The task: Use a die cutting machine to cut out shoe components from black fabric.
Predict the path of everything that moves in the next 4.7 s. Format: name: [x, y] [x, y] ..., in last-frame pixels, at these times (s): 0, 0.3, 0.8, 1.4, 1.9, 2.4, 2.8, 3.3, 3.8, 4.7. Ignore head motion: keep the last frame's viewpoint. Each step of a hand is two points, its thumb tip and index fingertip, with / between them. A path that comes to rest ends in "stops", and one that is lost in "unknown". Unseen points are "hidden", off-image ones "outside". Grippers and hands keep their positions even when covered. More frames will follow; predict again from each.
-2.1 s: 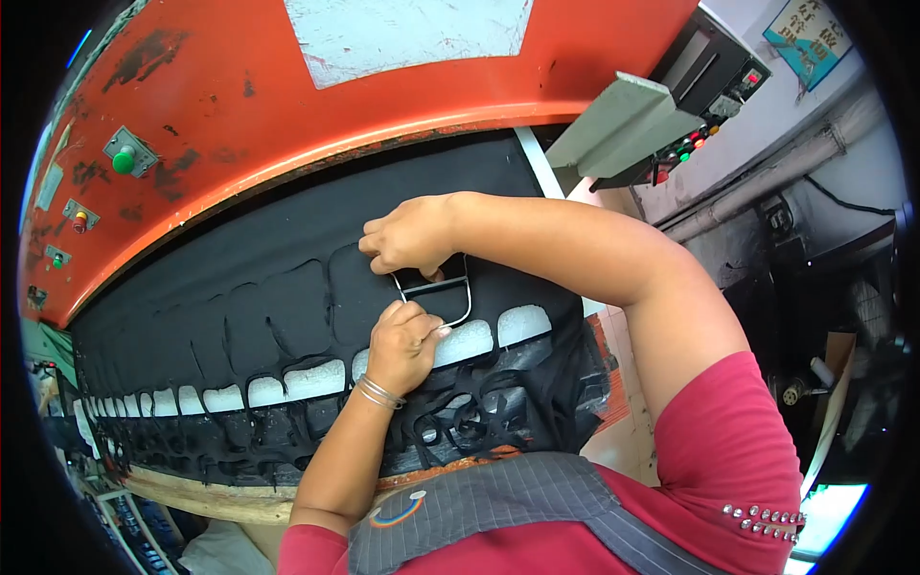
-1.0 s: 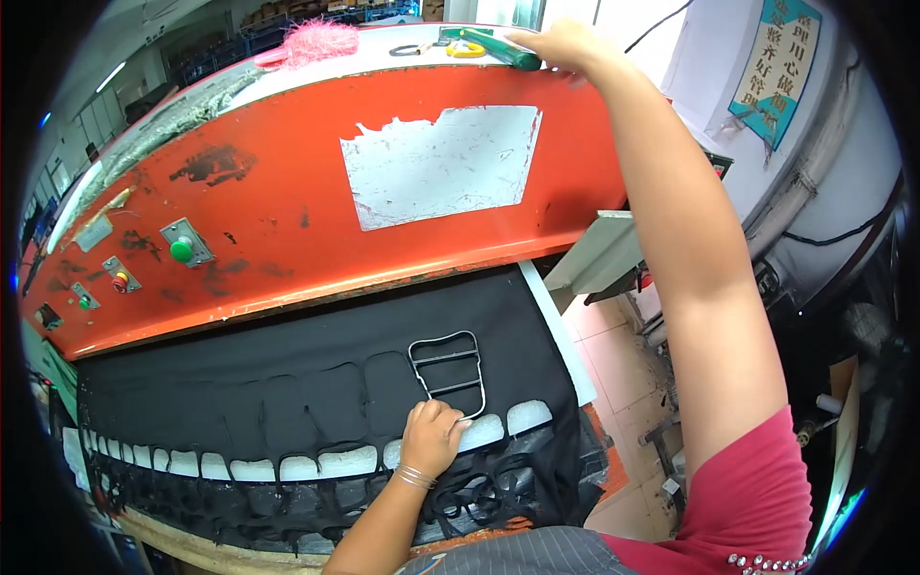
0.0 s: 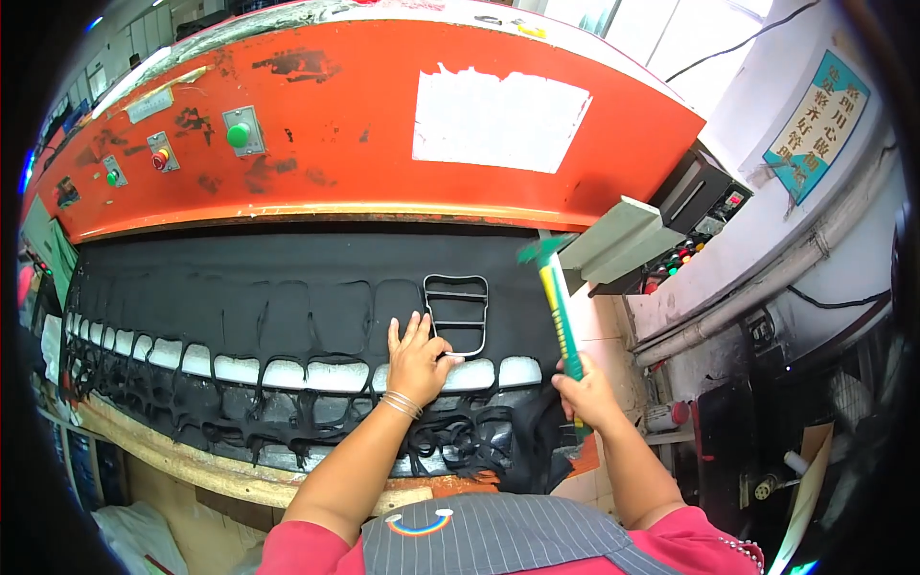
metal cutting die: [456, 315] [456, 315] [456, 315] [461, 303] [519, 303] [517, 296] [498, 306] hidden hidden [505, 294]
green and yellow hammer: [558, 309] [522, 302] [587, 41] [598, 31] stops
large black fabric sheet: [309, 316] [309, 316] [309, 316] [309, 316] [309, 316] [309, 316] [309, 316] [309, 316] [281, 307] [335, 314]
sliding cutting table with wooden edge: [280, 489] [280, 489] [280, 489] [280, 489] [280, 489] [280, 489] [280, 489] [280, 489] [250, 379] [292, 463]
left hand: [459, 357]/[445, 348] [462, 353]/[448, 345] [458, 356]/[442, 344] [466, 336]/[432, 300] [479, 356]/[478, 329] [478, 352]/[478, 322] [222, 283]/[193, 257] [75, 260]/[65, 244] [271, 382]/[272, 374] [472, 369]/[468, 355]
right hand: [555, 376]/[560, 369] [543, 365]/[547, 357] [610, 66]/[579, 57] [433, 294]/[426, 290] [528, 305]/[540, 281] [518, 350]/[531, 315] [465, 351]/[483, 311] [159, 228]/[175, 214] [306, 415]/[310, 381] [484, 356]/[495, 315]

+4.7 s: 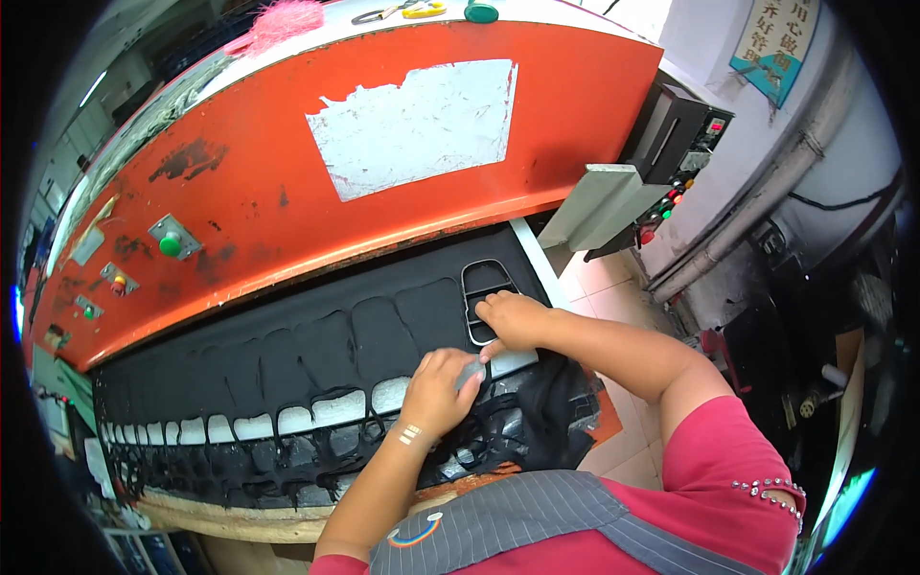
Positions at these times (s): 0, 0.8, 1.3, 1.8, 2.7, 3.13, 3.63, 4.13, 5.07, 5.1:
metal cutting die: [490, 293] [506, 307] [519, 293] [452, 447] [554, 397] stops
stack of black fabric cutouts: hidden hidden hidden [472, 288] [392, 350] [438, 325] [341, 347] [313, 349] [275, 370] [279, 371]
left hand: [473, 380]/[466, 367] [477, 376]/[467, 362] [476, 343]/[468, 333] [490, 306]/[469, 275] [375, 369]/[387, 353] [440, 340]/[436, 340] [323, 369]/[344, 349] [306, 353]/[316, 327] [264, 370]/[277, 366] [269, 367]/[280, 367]
right hand: [486, 361]/[488, 316] [516, 361]/[495, 330] [536, 348]/[532, 319] [497, 470]/[486, 462] [446, 277]/[450, 291] [460, 270]/[431, 293] [422, 305]/[450, 272] [390, 318]/[392, 300] [342, 311]/[362, 325] [337, 310]/[358, 327]

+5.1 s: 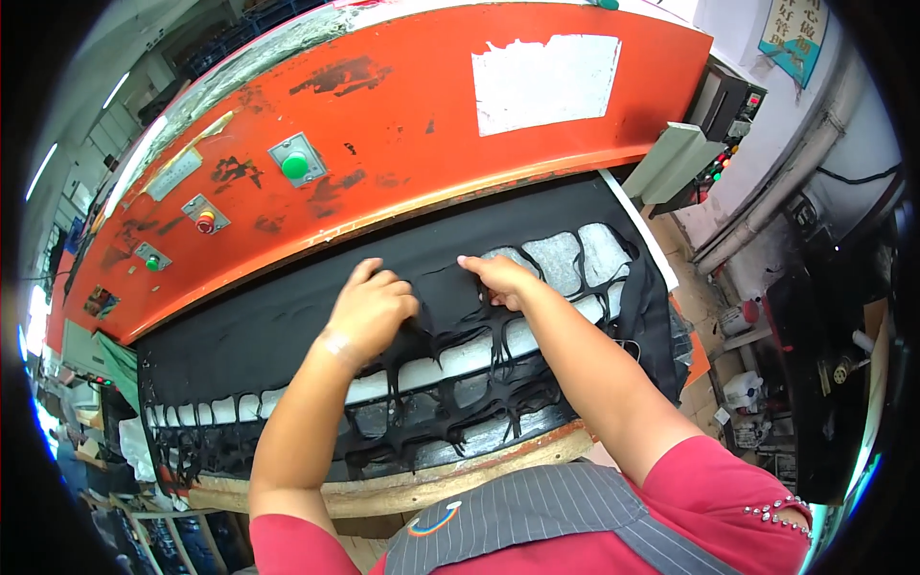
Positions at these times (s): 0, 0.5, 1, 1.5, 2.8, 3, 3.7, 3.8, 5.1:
stack of black fabric cutouts: [413, 319] [467, 325] [475, 334] [387, 385] [404, 330] [430, 330] [268, 392] [261, 382] [254, 380]
left hand: [400, 317]/[414, 315] [464, 321]/[458, 320] [478, 326]/[480, 320] [403, 380]/[400, 380] [400, 348]/[399, 317] [429, 363]/[416, 338] [276, 408]/[263, 384] [264, 396]/[256, 375] [246, 386]/[256, 363]
right hand: [459, 261]/[471, 282] [483, 255]/[471, 278] [487, 302]/[484, 290] [495, 270]/[502, 251] [431, 309]/[428, 286] [439, 300]/[435, 284] [399, 316]/[420, 314] [389, 315]/[406, 316] [309, 306]/[341, 296]

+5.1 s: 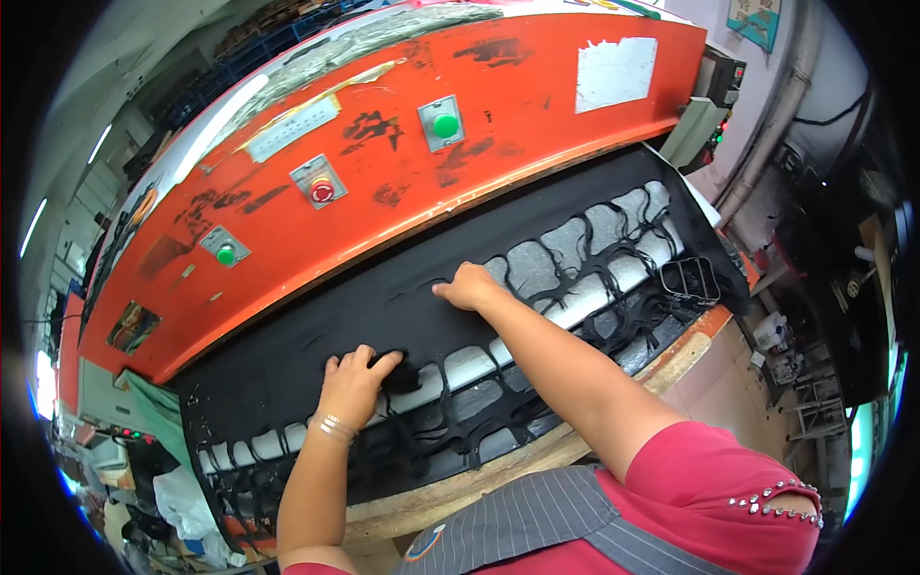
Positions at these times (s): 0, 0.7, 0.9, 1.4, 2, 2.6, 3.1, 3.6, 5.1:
stack of black fabric cutouts: [392, 374] [467, 310] [476, 316] [477, 315] [410, 410] [394, 451] stops
stack of black fabric cutouts: hidden hidden hidden hidden hidden [322, 390] [340, 378] [339, 392] [339, 392]
thin bunch of black fabric cutouts: hidden hidden hidden hidden [331, 354] [361, 363] [417, 457] [452, 460] [443, 485]
left hand: [375, 388]/[390, 353] [461, 310]/[445, 287] [466, 317]/[449, 292] [467, 325]/[439, 293] [372, 416]/[364, 403] [370, 408]/[361, 373] [395, 386]/[392, 355] [456, 410]/[467, 423] [444, 443]/[452, 451]
right hand: [436, 284]/[463, 271] [471, 281]/[457, 292] [466, 286]/[455, 293] [473, 291]/[462, 289] [447, 278]/[466, 268] [442, 386]/[427, 342] [484, 444]/[476, 437] [489, 445]/[482, 434] [475, 457]/[477, 460]

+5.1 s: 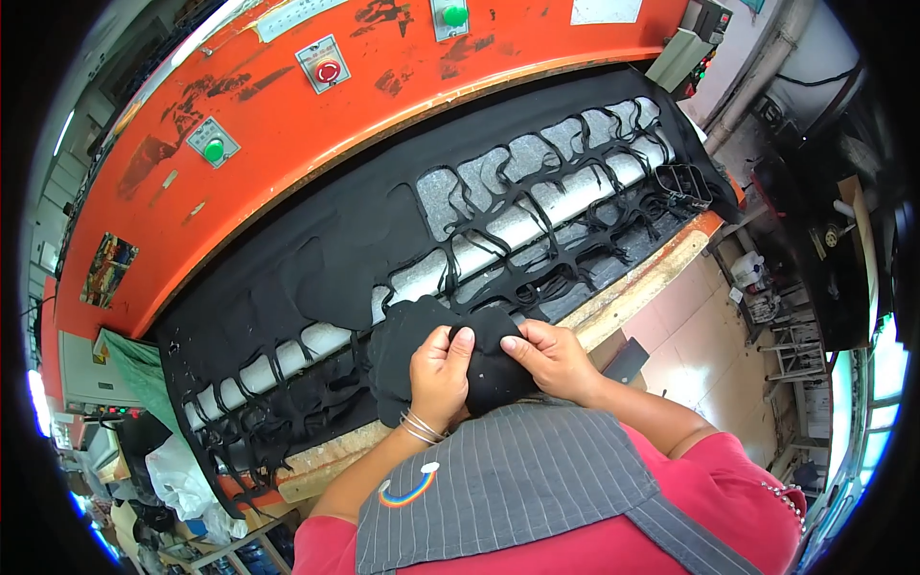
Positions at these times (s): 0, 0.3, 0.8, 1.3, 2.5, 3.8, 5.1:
stack of black fabric cutouts: [339, 285] [339, 285] [339, 285] [339, 285] [339, 285] [322, 298] [374, 401]
thin bunch of black fabric cutouts: [492, 362] [484, 372] [486, 377] [484, 355] [479, 397] [353, 275] hidden
left hand: [468, 332]/[475, 344] [443, 327]/[460, 343] [473, 352]/[468, 360] [487, 373]/[488, 363] [496, 425]/[480, 424] [352, 305]/[346, 305] [406, 408]/[382, 383]
right hand: [504, 345]/[504, 352] [499, 343]/[504, 353] [490, 340]/[512, 357] [491, 357]/[485, 343] [461, 353]/[464, 353] [378, 244]/[375, 239] [395, 385]/[387, 329]

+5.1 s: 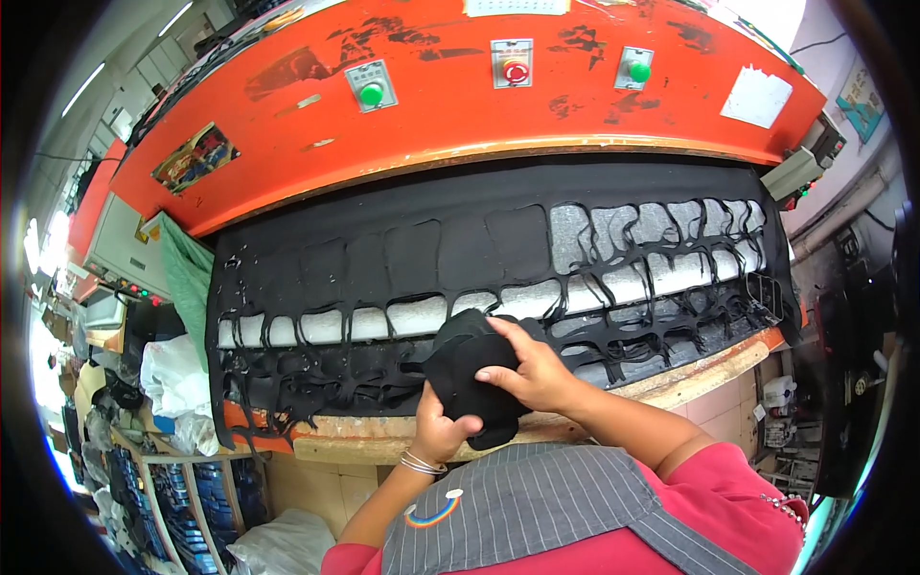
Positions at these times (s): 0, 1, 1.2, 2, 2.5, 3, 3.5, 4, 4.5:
stack of black fabric cutouts: [496, 345] [496, 345] [496, 345] [496, 345] [496, 345] [491, 368] [489, 374] [497, 373] [480, 348]
stack of black fabric cutouts: [471, 381] [511, 251] [508, 268] [387, 279] [474, 240] [319, 266] [347, 323] [367, 311] [371, 295]
left hand: [479, 398]/[464, 367] [510, 242]/[509, 244] [525, 236]/[547, 232] [365, 293]/[370, 277] [459, 236]/[458, 219] [319, 294]/[298, 260] [348, 348]/[338, 330] [367, 338]/[351, 308] [372, 328]/[355, 301]
right hand: [481, 373]/[488, 318] [533, 192]/[519, 214] [557, 186]/[529, 205] [458, 221]/[478, 222] [486, 220]/[473, 223] [529, 401]/[486, 362] [500, 396]/[468, 374] [511, 423]/[464, 395] [491, 364]/[472, 338]

